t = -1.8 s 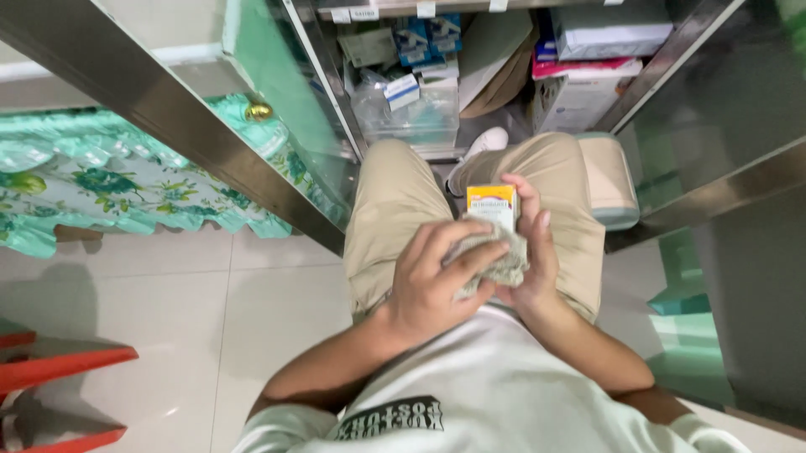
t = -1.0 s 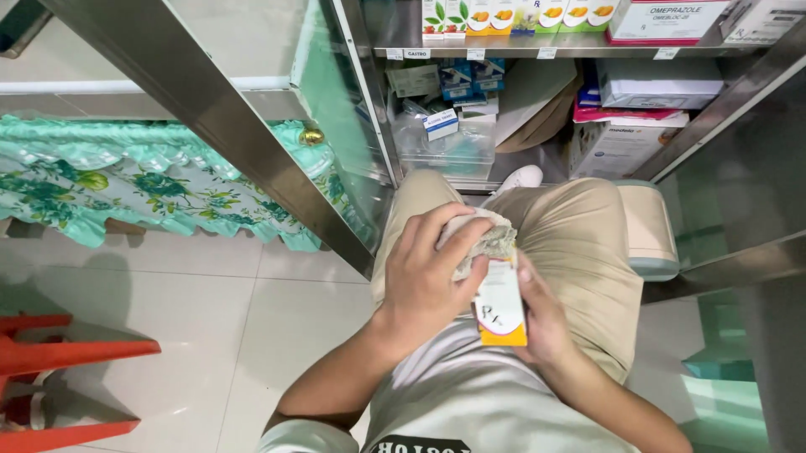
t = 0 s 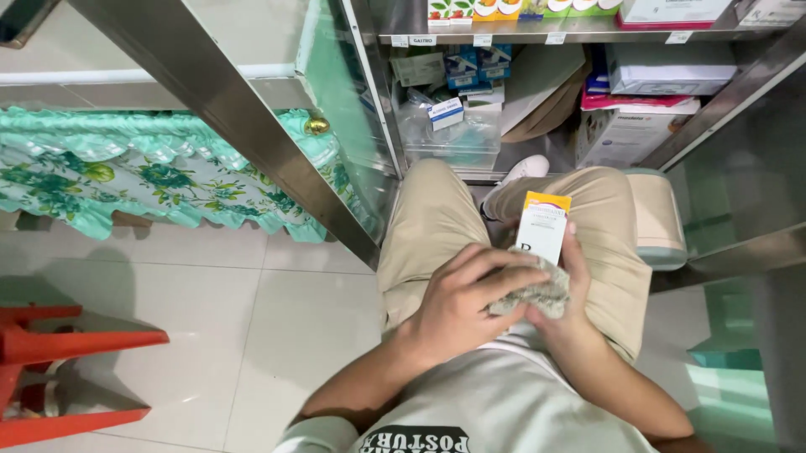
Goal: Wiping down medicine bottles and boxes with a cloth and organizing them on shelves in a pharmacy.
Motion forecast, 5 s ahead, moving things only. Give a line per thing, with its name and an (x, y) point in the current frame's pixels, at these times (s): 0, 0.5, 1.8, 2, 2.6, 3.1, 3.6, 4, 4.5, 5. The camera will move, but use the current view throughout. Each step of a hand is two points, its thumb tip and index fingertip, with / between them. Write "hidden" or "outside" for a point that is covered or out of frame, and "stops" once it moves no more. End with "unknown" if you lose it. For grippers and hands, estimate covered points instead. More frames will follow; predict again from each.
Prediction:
grey-beige wiping cloth: (534, 289) (524, 268) (535, 299) (529, 289) (546, 264) (555, 271) (568, 241) (565, 260) (542, 311) (564, 337)
orange and white medicine box: (540, 239) (521, 249) (543, 252) (554, 264) (541, 257) (543, 252) (556, 250) (564, 239) (551, 260) (587, 264)
left hand: (534, 300)/(547, 276) (523, 280)/(540, 259) (527, 317)/(551, 285) (531, 304)/(549, 273) (543, 275)/(565, 258) (556, 275)/(576, 260) (568, 244)/(588, 228) (568, 261)/(582, 243) (535, 319)/(561, 309) (556, 349)/(579, 328)
right hand: (581, 230)/(537, 218) (554, 242)/(527, 245) (573, 251)/(544, 240) (580, 248)/(542, 240) (584, 240)/(571, 198) (581, 236)/(566, 203) (583, 244)/(556, 238) (601, 228)/(567, 226) (592, 245)/(547, 201) (634, 248)/(580, 209)

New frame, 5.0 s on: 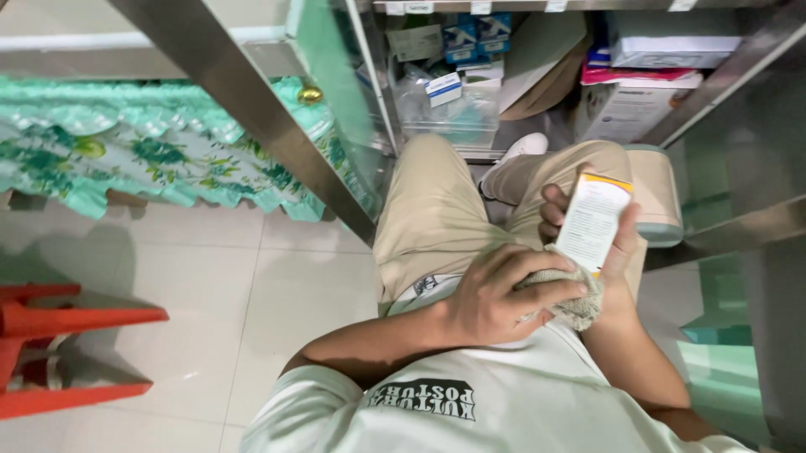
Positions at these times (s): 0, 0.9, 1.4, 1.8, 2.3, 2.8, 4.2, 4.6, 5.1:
grey-beige wiping cloth: (569, 292) (549, 242) (561, 238) (570, 265) (568, 293) (505, 156) (475, 32) (473, 27) (478, 23)
orange and white medicine box: (592, 226) (561, 226) (586, 215) (589, 211) (597, 209) (571, 67) outside outside outside
left hand: (561, 304)/(584, 282) (540, 252)/(557, 233) (558, 238)/(577, 226) (573, 276)/(589, 251) (566, 298)/(588, 278) (539, 154)/(523, 96) (489, 17)/outside (489, 15)/(474, 4) (490, 10)/(480, 0)
right hand: (641, 207)/(586, 171) (617, 209)/(574, 178) (621, 198)/(588, 165) (608, 205)/(594, 165) (602, 208)/(588, 174) (565, 101)/(565, 64) (491, 19)/(503, 20) stops

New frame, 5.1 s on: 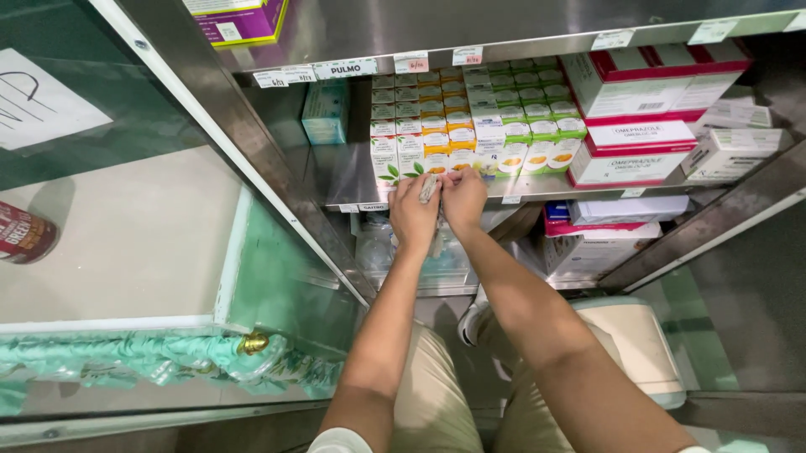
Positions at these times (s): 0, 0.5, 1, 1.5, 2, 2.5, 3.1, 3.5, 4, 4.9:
grey-beige wiping cloth: (431, 198) (470, 250) (773, 405) outside outside outside outside outside outside outside
orange and white medicine box: (436, 156) (427, 177) (427, 177) (427, 177) (427, 177) (427, 177) (427, 177) (427, 177) (427, 177) hidden
green and white medicine box: hidden hidden outside outside outside outside outside outside (574, 452) outside
left hand: (442, 186)/(429, 176) (486, 238)/(473, 219) outside outside unknown
right hand: (439, 179)/(450, 182) (513, 283)/(525, 269) outside unknown

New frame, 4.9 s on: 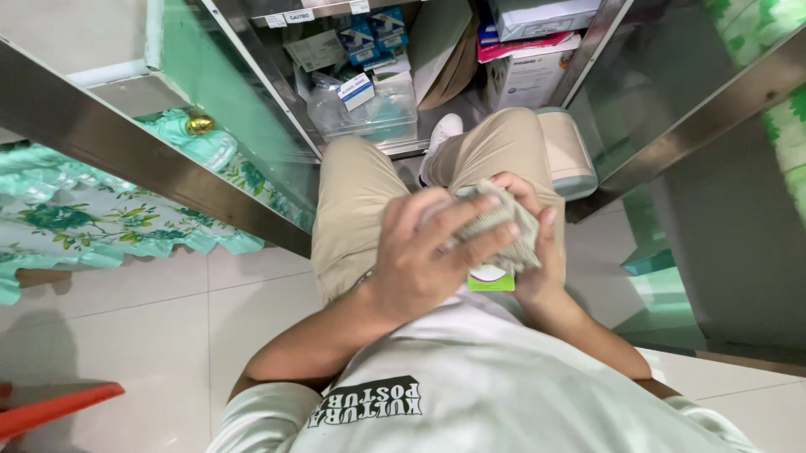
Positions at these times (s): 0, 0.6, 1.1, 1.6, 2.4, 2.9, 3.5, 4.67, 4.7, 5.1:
grey-beige wiping cloth: (496, 226) (513, 291) (516, 297) (517, 273) (465, 277) (459, 282) (267, 326) (281, 275) (289, 274) (293, 252)
green and white medicine box: (491, 249) (512, 227) (521, 220) (487, 218) (476, 212) (469, 211) (295, 254) (354, 260) (348, 237) (350, 246)
left hand: (489, 237)/(519, 228) (506, 296)/(534, 298) (510, 302)/(541, 291) (513, 279)/(527, 266) (464, 275)/(474, 267) (454, 283)/(471, 273) (271, 331)/(254, 299) (301, 278)/(257, 270) (309, 276)/(264, 270) (315, 255)/(271, 247)
right hand: (560, 210)/(504, 186) (559, 217)/(544, 182) (572, 228)/(536, 169) (497, 226)/(502, 212) (495, 186)/(449, 164) (493, 184)/(450, 161) (268, 219)/(243, 254) (297, 247)/(284, 238) (307, 238)/(297, 224) (290, 232)/(274, 242)

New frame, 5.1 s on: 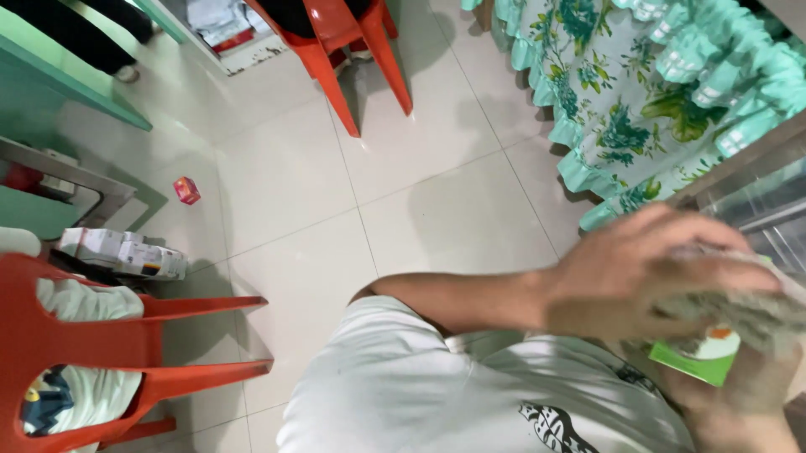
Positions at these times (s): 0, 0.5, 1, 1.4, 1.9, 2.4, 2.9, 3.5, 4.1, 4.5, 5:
grey-beige wiping cloth: (733, 302) (759, 334) outside outside outside outside outside (760, 400) (738, 401) (803, 411) outside
green and white medicine box: (705, 333) (726, 333) outside outside outside outside outside (754, 356) (717, 389) (740, 423) outside
left hand: (719, 318)/(757, 288) (727, 333)/(786, 311) outside outside outside outside outside (737, 400)/(780, 362) (708, 404)/(762, 379) (751, 409)/outside outside
right hand: (766, 292)/(714, 258) (752, 350)/(742, 299) outside outside outside outside outside (724, 345)/(694, 305) (758, 385)/(753, 334) outside outside

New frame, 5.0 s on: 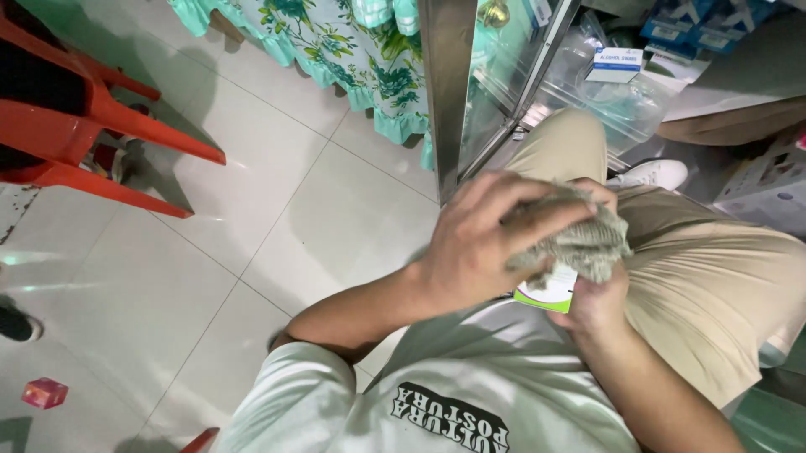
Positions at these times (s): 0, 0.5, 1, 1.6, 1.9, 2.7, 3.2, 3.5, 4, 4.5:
grey-beige wiping cloth: (576, 237) (537, 246) (590, 245) (646, 243) (664, 315) (762, 199) outside outside outside outside
green and white medicine box: (549, 267) (540, 218) (569, 264) (593, 272) (637, 223) outside outside outside outside outside
left hand: (559, 246)/(581, 211) (538, 265)/(546, 220) (584, 263)/(610, 225) (641, 254)/(684, 227) (658, 317)/(699, 298) (785, 212)/outside outside outside outside outside
right hand: (574, 242)/(575, 187) (571, 193)/(515, 179) (647, 207)/(581, 202) (683, 203)/(614, 173) (669, 202)/(601, 178) outside outside outside outside outside

